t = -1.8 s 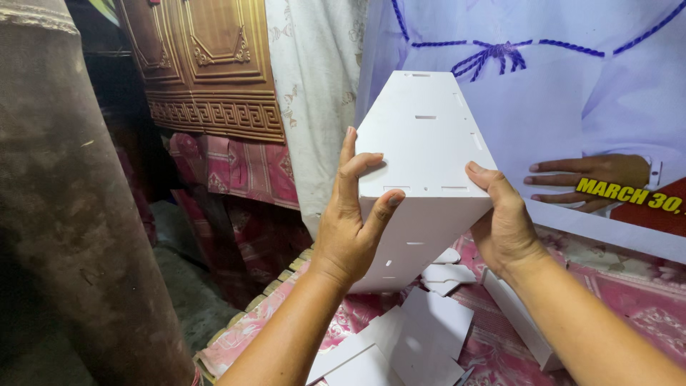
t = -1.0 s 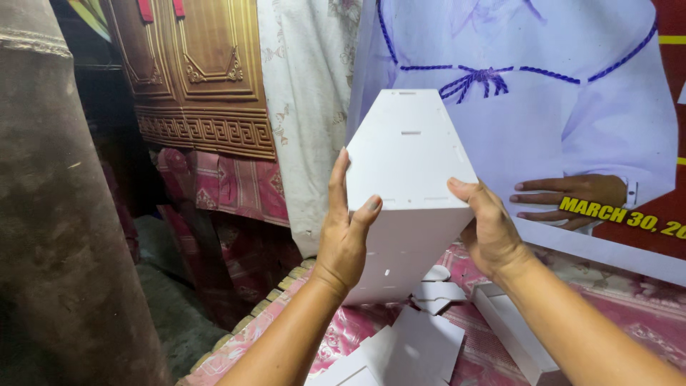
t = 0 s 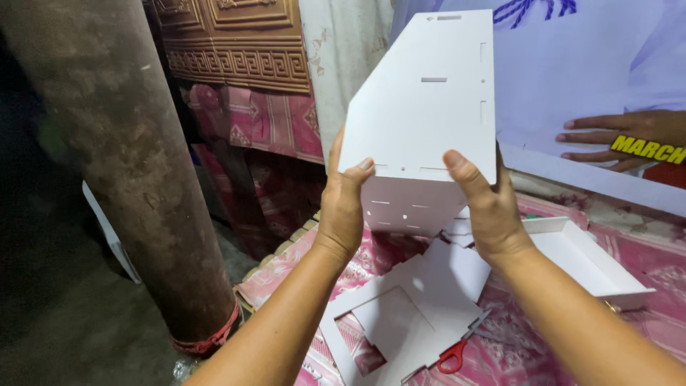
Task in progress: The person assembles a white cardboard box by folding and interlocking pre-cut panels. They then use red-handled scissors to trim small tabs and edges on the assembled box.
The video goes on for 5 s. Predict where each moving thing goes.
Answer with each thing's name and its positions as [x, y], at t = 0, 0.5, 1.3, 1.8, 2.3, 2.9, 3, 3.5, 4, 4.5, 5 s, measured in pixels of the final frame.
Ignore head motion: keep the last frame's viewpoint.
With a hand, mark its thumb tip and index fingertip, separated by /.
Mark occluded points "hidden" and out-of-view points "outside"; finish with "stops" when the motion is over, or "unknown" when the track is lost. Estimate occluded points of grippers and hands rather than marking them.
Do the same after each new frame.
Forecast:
white slotted panel box: [423, 127] [399, 150] [414, 166] [405, 200] [397, 201] [396, 201] [395, 199] [393, 195] [393, 191] [392, 195] [406, 178]
left hand: [365, 159]/[353, 119] [325, 212]/[337, 200] [327, 217]/[343, 202] [295, 272]/[313, 258] [311, 377]/[316, 365] [312, 377]/[308, 370] [311, 377]/[307, 369] [308, 352]/[302, 349] [299, 320]/[308, 327] [314, 371]/[307, 361] [314, 296]/[319, 294]
right hand: [451, 156]/[457, 128] [402, 225]/[418, 186] [419, 240]/[425, 219] [397, 283]/[417, 241] [399, 271]/[417, 231] [399, 269]/[414, 227] [399, 267]/[413, 228] [398, 262]/[409, 226] [399, 259]/[411, 222] [397, 260]/[409, 223] [417, 241]/[417, 229]

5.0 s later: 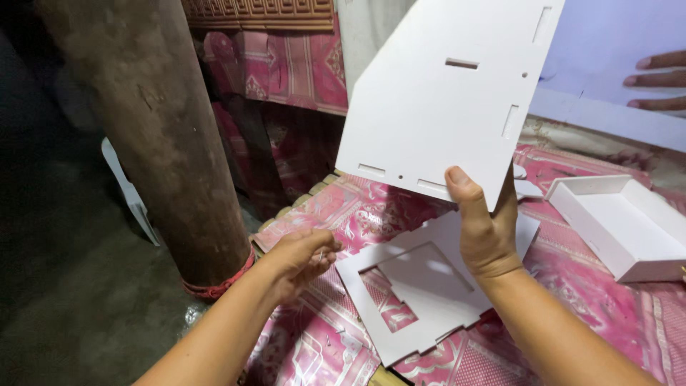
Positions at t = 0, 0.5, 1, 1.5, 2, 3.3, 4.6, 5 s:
white slotted panel box: [448, 99] [485, 39] [525, 43] [548, 93] [550, 98] [520, 30] [498, 5] outside
red-handled scissors: [491, 314] [491, 314] [491, 314] [491, 314] [491, 314] [621, 190] outside outside
left hand: [335, 243]/[339, 242] [344, 116]/[349, 131] [407, 59]/[433, 73] [442, 120]/[455, 128] [442, 124]/[457, 132] [426, 50]/[442, 70] outside/[431, 12] [354, 33]/[360, 35]
right hand: [458, 172]/[456, 164] [526, 77]/[500, 84] [563, 101]/[530, 95] [603, 206]/[560, 191] [529, 289]/[528, 260] [632, 228]/[627, 225] outside outside

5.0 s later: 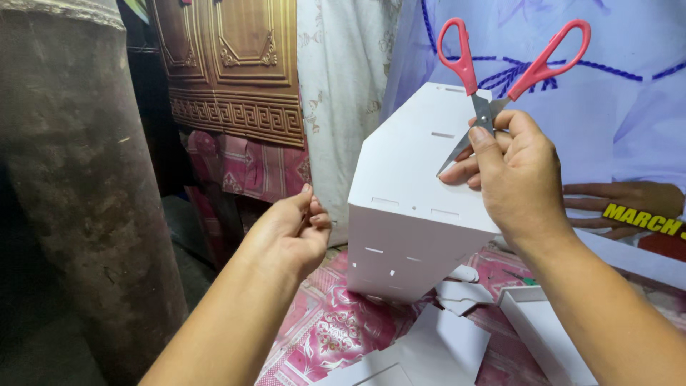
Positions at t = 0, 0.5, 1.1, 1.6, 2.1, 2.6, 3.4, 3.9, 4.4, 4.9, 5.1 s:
small metal screw: hidden hidden [417, 174] [430, 195] [436, 196] [434, 197] [434, 201] [434, 200] [435, 198] [435, 196] [435, 192]
left hand: [311, 185]/[315, 188] [322, 162]/[340, 173] [412, 179]/[405, 180] [420, 198]/[415, 196] [425, 208]/[421, 201] [422, 205]/[416, 189] [422, 207]/[414, 188] [428, 205]/[406, 191] [426, 207]/[410, 200] [422, 203]/[410, 197] [417, 202]/[415, 198]

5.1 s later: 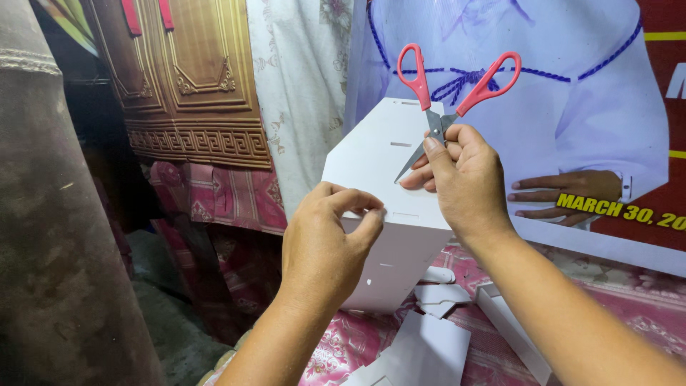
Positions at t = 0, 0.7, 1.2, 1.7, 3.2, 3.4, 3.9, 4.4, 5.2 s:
white slotted panel box: [389, 200] [389, 200] [389, 200] [397, 198] [412, 188] [421, 189] stops
red-handled scissors: [441, 112] [438, 110] [440, 110] [433, 107] [490, 178] [514, 182] [516, 205] [527, 217] [535, 216]
small metal screw: [384, 210] [385, 208] [386, 207] [386, 207] [386, 207] [386, 207] [446, 227] [445, 229] [442, 231]
left hand: [377, 216]/[375, 211] [377, 208]/[360, 194] [364, 206]/[360, 187] [383, 224]/[344, 172] [430, 240]/[377, 189] [438, 241]/[359, 175] [439, 237]/[406, 221] [441, 242]/[407, 228] [439, 236]/[406, 225]
right hand: [430, 137]/[425, 146] [426, 134]/[424, 146] [428, 135]/[426, 147] [424, 140]/[426, 137] [465, 203]/[461, 207] [475, 200]/[475, 206] [481, 221]/[470, 219] [486, 230]/[476, 229] [491, 226]/[476, 243]

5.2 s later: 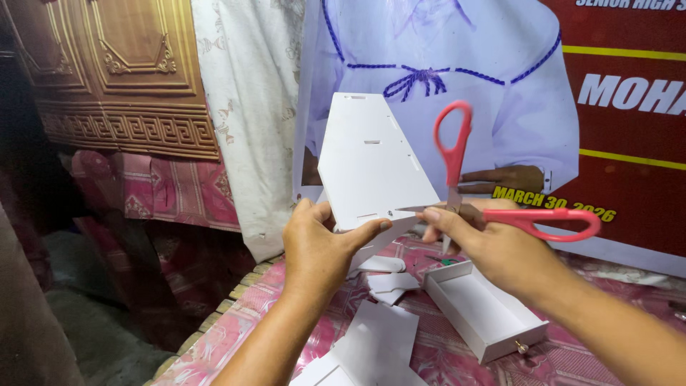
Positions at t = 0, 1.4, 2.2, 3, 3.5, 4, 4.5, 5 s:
red-handled scissors: [469, 204] [467, 204] [453, 240] [468, 206] [445, 246] [445, 201] [457, 210] [442, 242]
small metal screw: [390, 213] [390, 213] [389, 225] stops
left hand: [388, 225]/[358, 216] [385, 237]/[360, 221] [380, 235]/[355, 220] [386, 239]/[362, 223] [381, 235]/[352, 222] [386, 241]/[353, 230] [383, 237]/[354, 221] [381, 236]/[352, 221]
right hand: [433, 214]/[421, 231] [435, 218]/[420, 233] [436, 246]/[411, 237] [426, 214]/[410, 232] [429, 251]/[405, 235] [415, 222]/[425, 253] [425, 221]/[415, 243] [427, 248]/[402, 233]

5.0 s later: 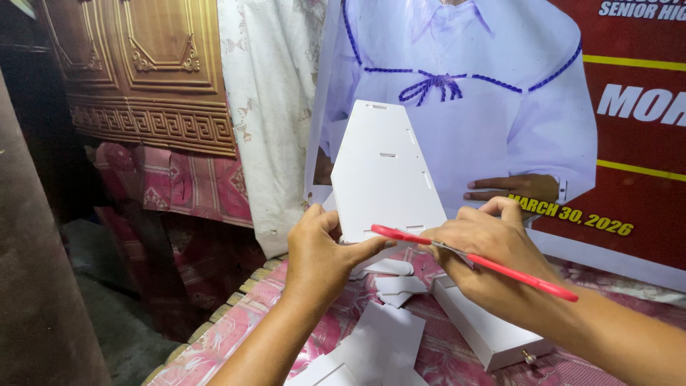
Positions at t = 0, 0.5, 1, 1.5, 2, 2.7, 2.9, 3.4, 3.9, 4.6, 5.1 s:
red-handled scissors: [452, 250] [456, 246] [480, 223] [439, 257] [445, 242] [443, 236] [436, 257] [468, 221] [450, 243] [477, 244] [454, 227]
right hand: [437, 256]/[412, 240] [430, 249]/[419, 249] [437, 228]/[417, 247] [437, 262]/[420, 246] [419, 249]/[438, 264] [415, 244]/[416, 264] [434, 263]/[419, 255] [428, 226]/[407, 247] [424, 248]/[427, 259] [435, 242]/[413, 252] [420, 239]/[415, 254]

